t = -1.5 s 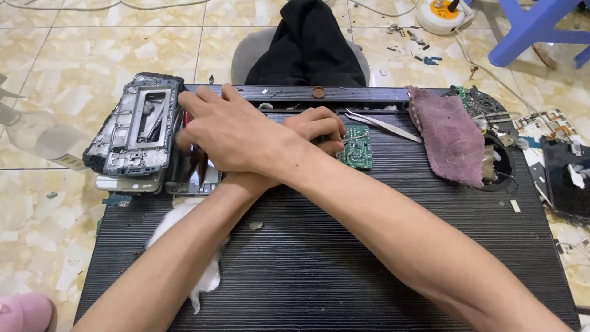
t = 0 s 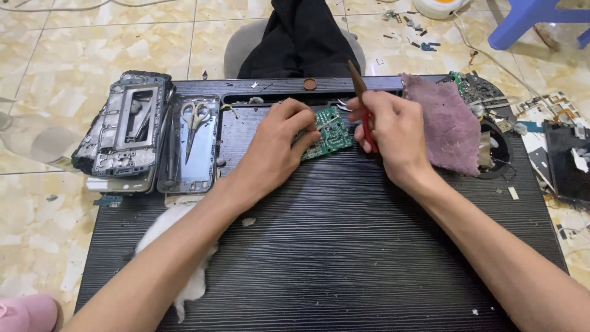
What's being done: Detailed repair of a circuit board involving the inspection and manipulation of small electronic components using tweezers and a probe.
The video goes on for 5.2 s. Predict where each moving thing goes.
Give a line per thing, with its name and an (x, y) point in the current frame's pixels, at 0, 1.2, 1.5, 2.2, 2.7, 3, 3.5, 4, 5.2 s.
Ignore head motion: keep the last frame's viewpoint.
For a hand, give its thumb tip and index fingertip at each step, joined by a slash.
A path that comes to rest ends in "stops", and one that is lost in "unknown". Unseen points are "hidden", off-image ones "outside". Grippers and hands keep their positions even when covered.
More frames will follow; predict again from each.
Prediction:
green circuit board: (324, 132) (318, 135) (316, 136) (315, 138) (313, 138) (306, 138) (304, 127) (300, 130) (303, 133)
red-handled pliers: (363, 103) (342, 129) (336, 114) (355, 91) (334, 105) (329, 107) (317, 103) (306, 106) (320, 107)
thin metal probe: (327, 122) (319, 125) (316, 125) (315, 127) (311, 127) (300, 129) (299, 114) (297, 118) (301, 123)
left hand: (321, 130)/(311, 133) (310, 136)/(303, 143) (308, 136)/(303, 142) (308, 137)/(303, 141) (305, 136)/(303, 142) (296, 135)/(294, 142) (291, 125)/(290, 130) (291, 126)/(291, 133) (292, 134)/(293, 138)
right hand: (367, 94)/(350, 102) (354, 120)/(342, 113) (352, 126)/(342, 117) (351, 120)/(345, 107) (344, 118)/(335, 110) (341, 117)/(331, 108) (334, 108)/(323, 104) (329, 100)/(319, 107) (328, 102)/(316, 103)

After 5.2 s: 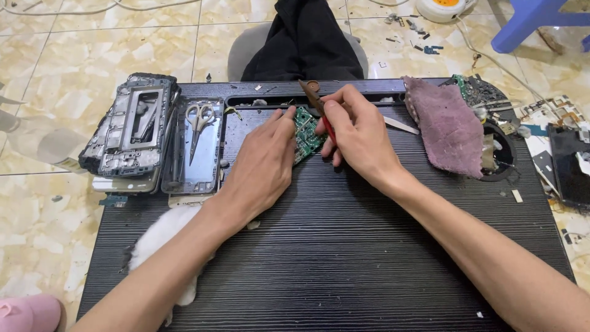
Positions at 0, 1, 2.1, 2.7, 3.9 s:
red-handled pliers: (322, 109) (340, 94) (324, 102) (356, 74) (366, 69)
left hand: (294, 135)/(295, 139) (291, 141)/(293, 137) (289, 142)/(291, 131) (288, 141)/(289, 128) (286, 142)/(287, 125)
right hand: (330, 104)/(319, 105) (335, 115)/(331, 110) (328, 113)/(324, 112) (358, 93)/(350, 88) (371, 78)/(360, 75)

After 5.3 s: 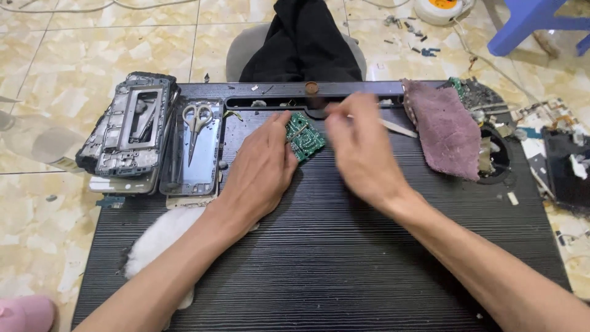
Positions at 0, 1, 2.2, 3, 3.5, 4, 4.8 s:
green circuit board: (302, 138) (294, 145) (308, 112) (285, 95) (299, 104) stops
red-handled pliers: (324, 107) (337, 98) (346, 80) (348, 127) (395, 125) stops
thin metal probe: (298, 132) (296, 149) (318, 104) (292, 76) (311, 78) (324, 74) (326, 85)
left hand: (284, 143)/(285, 124) (301, 168)/(277, 111) (306, 126)/(294, 96) (293, 107)/(270, 87) (305, 118)/(286, 91) (295, 109)/(285, 89) (298, 109)/(289, 82)
right hand: (330, 120)/(326, 119) (348, 104)/(343, 98) (330, 99)/(349, 75) (344, 133)/(346, 115) (310, 94)/(321, 102) (320, 91)/(327, 88) (317, 102)/(324, 89)

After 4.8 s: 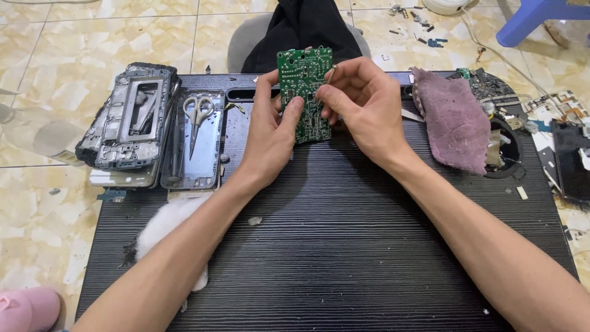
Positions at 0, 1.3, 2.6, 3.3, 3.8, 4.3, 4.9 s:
red-handled pliers: (401, 118) (401, 118) (401, 118) (401, 118) (353, 128) (356, 125) (362, 77)
thin metal probe: (330, 77) (319, 81) (323, 84) (314, 87) (312, 86) (309, 85) (312, 88)
left hand: (300, 101)/(292, 73) (306, 117)/(290, 77) (304, 105)/(315, 94) (310, 107)/(317, 99) (311, 108)/(312, 104) (309, 110)/(310, 106) (308, 108)/(314, 100)
right hand: (321, 94)/(327, 80) (315, 100)/(317, 92) (318, 94)/(317, 94) (312, 90)/(313, 90) (357, 141)/(362, 114) (366, 130)/(368, 115) (365, 84)/(364, 78)

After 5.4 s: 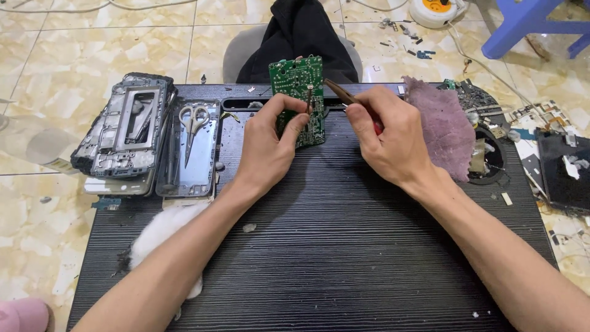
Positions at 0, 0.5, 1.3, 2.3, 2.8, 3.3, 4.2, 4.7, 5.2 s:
green circuit board: (298, 101) (300, 102) (303, 104) (303, 108) (305, 110) (304, 115) stops
red-handled pliers: (354, 102) (344, 67) (357, 61) (324, 82) (324, 80) (336, 62) (347, 40) (313, 93) (337, 60)
thin metal probe: (310, 100) (312, 99) (319, 101) (316, 102) (318, 104) (315, 109) (318, 107) (315, 112) (321, 106)
left hand: (306, 116)/(310, 110) (307, 119)/(308, 114) (308, 124)/(309, 116) (315, 123)/(318, 116) (315, 126)/(320, 120) (316, 130)/(320, 127) stops
right hand: (347, 103)/(350, 109) (337, 79)/(340, 81) (341, 79)/(345, 79) (330, 87)/(331, 89) (334, 82)/(336, 86) (343, 68)/(338, 81) (346, 62)/(339, 68) (330, 87)/(326, 95) (351, 70)/(340, 83)

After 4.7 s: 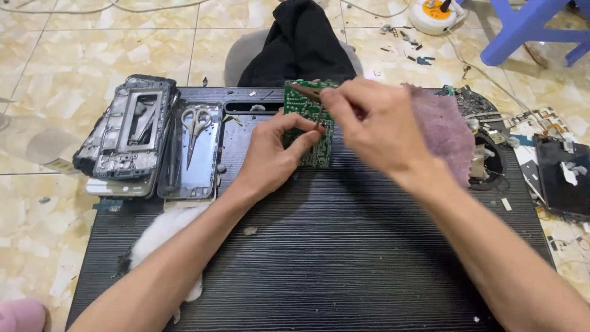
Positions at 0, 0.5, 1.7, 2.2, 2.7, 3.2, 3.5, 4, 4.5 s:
green circuit board: (310, 122) (311, 120) (307, 124) (311, 119) (313, 123) (313, 125) (313, 124) (300, 110) (299, 115)
red-handled pliers: (319, 97) (343, 66) (358, 73) (387, 46) (398, 39) (331, 99) (338, 74) (350, 97) (342, 118)
thin metal probe: (320, 116) (325, 110) (319, 117) (323, 113) (324, 117) (326, 118) (326, 116) (305, 97) (300, 103)
left hand: (320, 135)/(323, 135) (319, 137)/(323, 135) (318, 137)/(322, 135) (319, 138)/(322, 137) (320, 141)/(322, 138) (321, 142)/(324, 139) (318, 140)/(323, 137) (311, 118)/(317, 112) (302, 109)/(313, 108)
right hand: (335, 92)/(332, 100) (357, 76)/(345, 88) (373, 63)/(357, 96) (399, 31)/(372, 79) (396, 64)/(370, 93) (367, 85)/(356, 104) (352, 73)/(348, 113) (364, 90)/(358, 117) (347, 116)/(354, 122)

